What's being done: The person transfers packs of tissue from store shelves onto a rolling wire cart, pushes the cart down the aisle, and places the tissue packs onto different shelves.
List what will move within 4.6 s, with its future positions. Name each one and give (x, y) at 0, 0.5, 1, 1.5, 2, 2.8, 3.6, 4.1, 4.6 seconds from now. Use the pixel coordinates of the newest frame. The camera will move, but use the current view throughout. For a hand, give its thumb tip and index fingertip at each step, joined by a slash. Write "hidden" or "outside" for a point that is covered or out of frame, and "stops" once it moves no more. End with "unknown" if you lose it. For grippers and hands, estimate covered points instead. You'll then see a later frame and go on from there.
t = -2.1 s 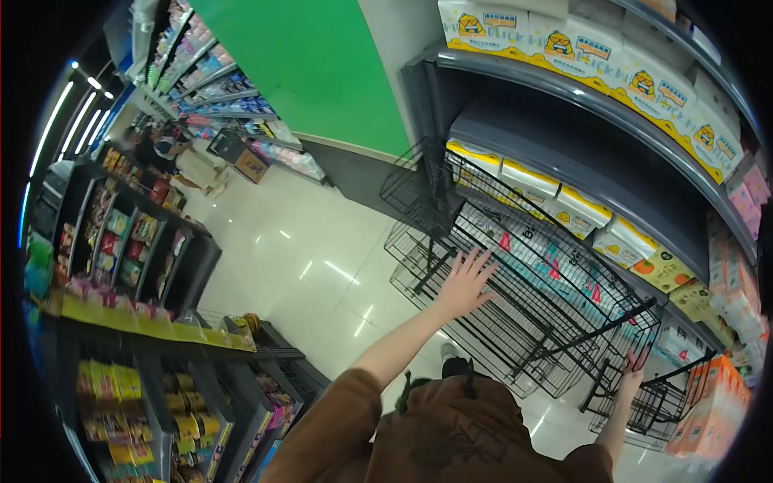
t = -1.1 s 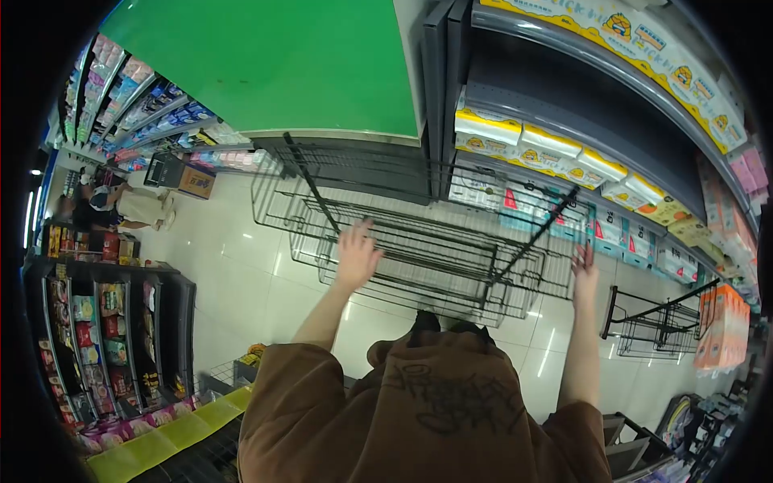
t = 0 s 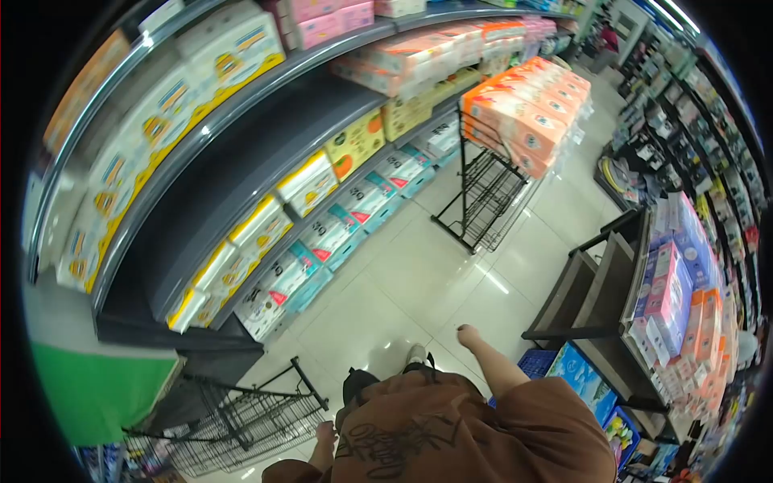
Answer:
black wire rolling cart: (493, 193) (493, 193) (489, 193) (490, 194) (464, 216) (390, 295) (371, 281) stops
orange tissue pack: (513, 121) (513, 121) (519, 113) (518, 113) (491, 137) (380, 226) (269, 289) (131, 319) (122, 308)
orange tissue pack: (513, 152) (513, 152) (519, 152) (516, 151) (492, 181) hidden (287, 324) (341, 282) (351, 281)
orange tissue pack: (531, 100) (531, 100) (535, 96) (536, 97) (516, 115) (445, 182) (418, 204) stops
orange tissue pack: (546, 87) (546, 87) (547, 84) (549, 84) (532, 93) (477, 145) (441, 168) stops
orange tissue pack: (556, 77) (556, 77) (553, 71) (556, 71) (541, 78) (503, 121) (480, 137) stops
orange tissue pack: (563, 69) (563, 69) (557, 62) (560, 62) (548, 67) (523, 102) (508, 115) stops
left hand: (336, 425)/(334, 428) (463, 165)/(465, 165) (490, 120)/(489, 117) (485, 121)/(483, 121) (455, 145)/(451, 136) (332, 243)/(334, 229) (280, 376)/(284, 361) (178, 344)/(176, 325) (154, 319)/(161, 327)
right hand: (461, 332)/(458, 329) (502, 346)/(500, 345) (494, 339)/(493, 341) (533, 238)/(530, 239) (534, 188)/(530, 191) (449, 301)/(455, 293) (311, 339)/(331, 314) (351, 317)/(373, 304) (382, 318)/(380, 308)

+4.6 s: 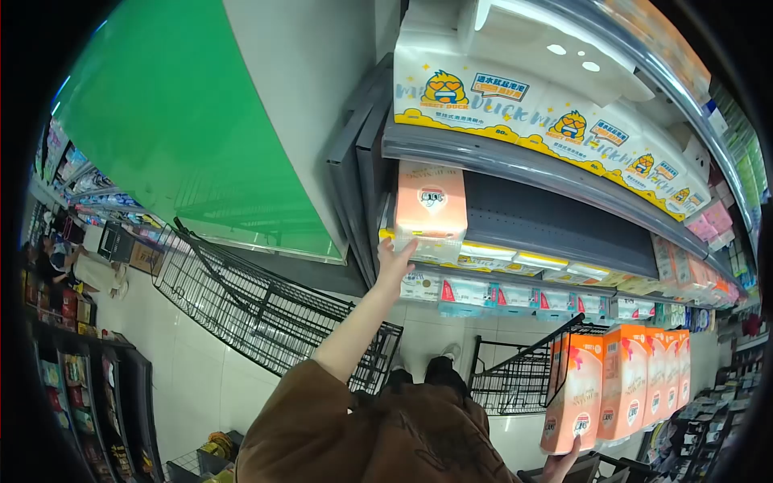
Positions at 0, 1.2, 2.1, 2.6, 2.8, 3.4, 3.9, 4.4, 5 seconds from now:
orange tissue pack: (431, 211) (414, 207) stops
orange tissue pack: (574, 392) (488, 215) hidden hidden hidden (488, 233) stops
orange tissue pack: (623, 380) (623, 380) (618, 382) (614, 369) (602, 337) (465, 263) (416, 202) (423, 191) (437, 188)
orange tissue pack: (600, 393) (600, 393) (600, 393) (600, 393) (600, 393) (614, 391) (560, 279) (497, 206) (503, 203)
left hand: (415, 242)/(391, 241) (438, 339)/(436, 329) (552, 324)/(551, 315) (604, 395)/(601, 376) (597, 356)/(593, 346) (453, 299)/(440, 275) (397, 218)/(397, 211) (407, 196)/(412, 203) (516, 333)/(516, 334)
right hand: (581, 438)/(575, 426) (491, 256)/(486, 247) (635, 423)/(627, 425) (614, 419)/(616, 425) (615, 443)/(612, 448) (623, 420)/(613, 413) (603, 321)/(589, 310) (500, 201)/(495, 212) (636, 376)/(636, 371)

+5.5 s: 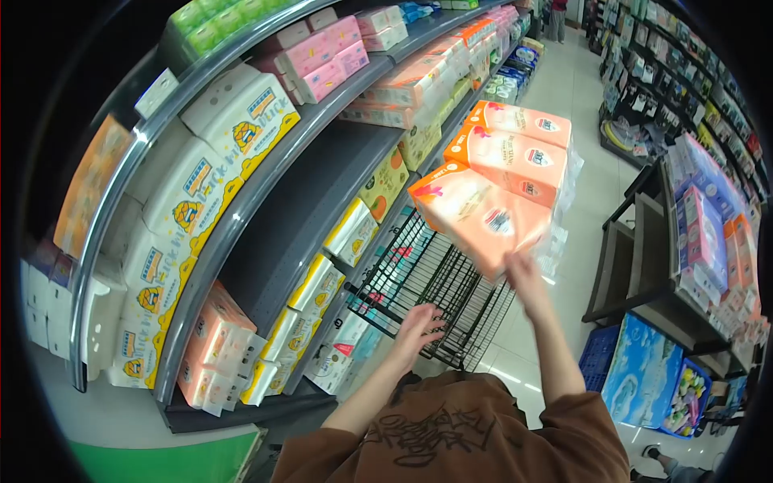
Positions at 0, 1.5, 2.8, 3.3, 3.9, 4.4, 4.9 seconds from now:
orange tissue pack: (481, 215) (254, 295) (256, 308) stops
orange tissue pack: (525, 229) (342, 232) (284, 253) stops
orange tissue pack: (510, 153) (510, 153) (504, 157) (476, 257) (400, 289) (264, 295) (247, 296)
orange tissue pack: (531, 190) (531, 190) (531, 190) (531, 190) (504, 180) (486, 202) (304, 234)
left hand: (425, 311)/(433, 307) (262, 317)/(275, 314) (323, 347)/(327, 343) (464, 282)/(474, 282) (398, 344)/(389, 330) (245, 331)/(253, 314) (322, 366)/(320, 359)
right hand: (508, 256)/(503, 269) (362, 245)/(377, 230) (553, 177)/(554, 192) (480, 315)/(478, 330) (542, 184)/(530, 193) (531, 237)/(521, 234) (300, 252)/(301, 252)

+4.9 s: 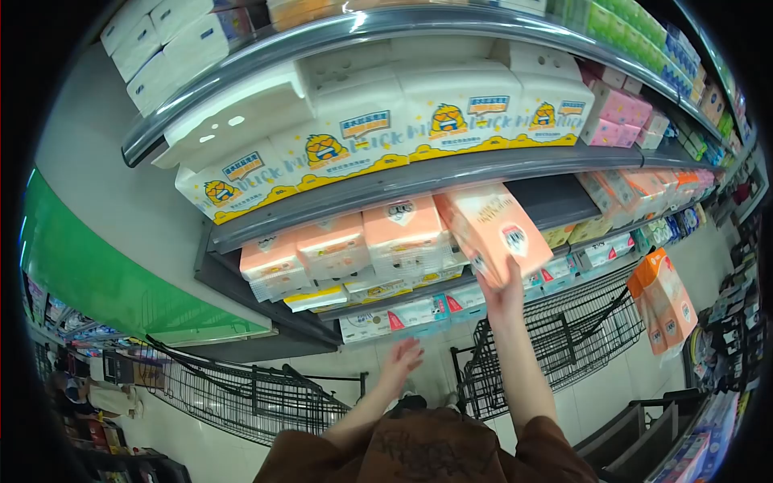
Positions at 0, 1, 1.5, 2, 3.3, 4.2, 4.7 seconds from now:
black wire rolling cart: (556, 338) (568, 343) (577, 333) (601, 318) (621, 299) (603, 308) (603, 308)
orange tissue pack: (493, 229) (459, 208) stops
orange tissue pack: (668, 296) (672, 294) (676, 290) (688, 273) (699, 255) (689, 255) (676, 277)
orange tissue pack: (650, 316) (655, 315) (662, 311) (678, 293) (697, 267) (694, 271) (689, 293)
left hand: (415, 349)/(414, 339) (503, 385)/(504, 376) (516, 376)/(520, 363) (565, 358)/(567, 352) (592, 325)/(576, 311) (627, 349)/(626, 343) (670, 348)/(675, 336)
right hand: (511, 258)/(501, 252) (541, 400)/(557, 398) (548, 376)/(576, 371) (590, 360)/(615, 350) (703, 308)/(698, 316) (719, 272)/(717, 272) (726, 334)/(725, 322)

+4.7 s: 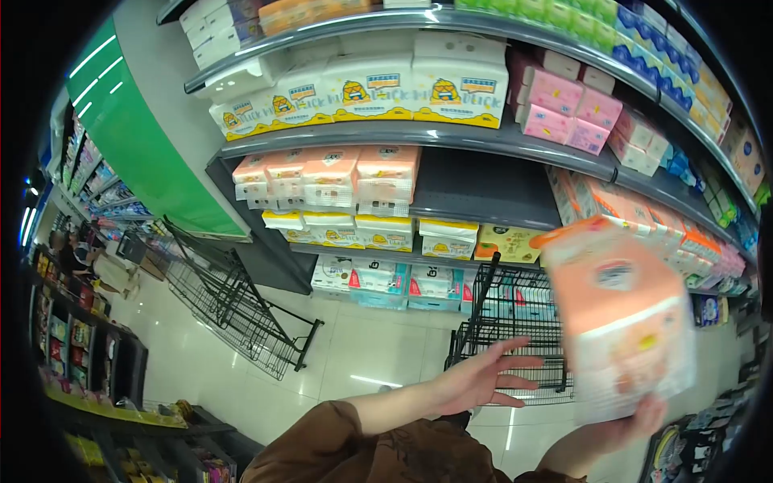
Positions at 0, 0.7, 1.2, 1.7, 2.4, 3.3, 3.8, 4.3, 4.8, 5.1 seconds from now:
black wire rolling cart: (525, 338) (525, 338) (525, 338) (525, 338) (525, 338) (525, 338) (525, 338) (525, 338) (561, 334) (562, 333)
orange tissue pack: (618, 314) (332, 322) (318, 314) (374, 255) (447, 200) (443, 175) hidden hidden hidden hidden
orange tissue pack: (645, 330) (226, 278) (383, 183) (429, 158) (400, 139) (400, 139) hidden hidden hidden hidden
left hand: (495, 343)/(529, 345) (303, 328)/(326, 325) (298, 319)/(318, 317) (347, 286)/(356, 284) (414, 205)/(412, 197) (355, 190)/(350, 182) (378, 223)/(380, 212) (435, 329)/(449, 323) (507, 372)/(523, 347) (533, 390)/(548, 360)
right hand: (646, 403)/(653, 385) (456, 247)/(437, 256) (458, 242)/(451, 250) (442, 184)/(437, 190) (457, 219)/(467, 209) (431, 223)/(436, 215) (404, 288)/(411, 286) (420, 416)/(424, 416) outside/(414, 482) outside

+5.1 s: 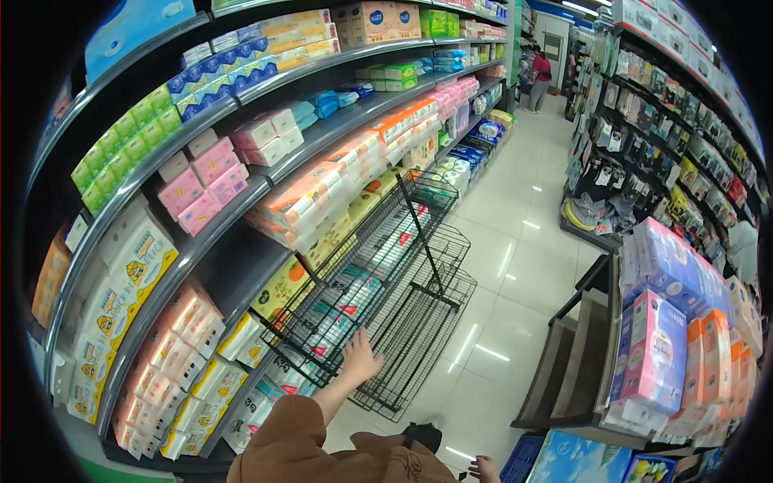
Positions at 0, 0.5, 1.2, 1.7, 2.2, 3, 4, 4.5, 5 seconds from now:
black wire rolling cart: (374, 296) (378, 288) (396, 275) (400, 267) (435, 228) (481, 175) (488, 145) (497, 143) (504, 141)
left hand: (380, 355)/(361, 330) (411, 287)/(391, 273) (457, 215)/(439, 211) (430, 183)/(417, 187) unknown
right hand: (476, 459)/(474, 458) (529, 380)/(526, 380) (555, 319)/(553, 322) (557, 219)/(555, 222) unknown

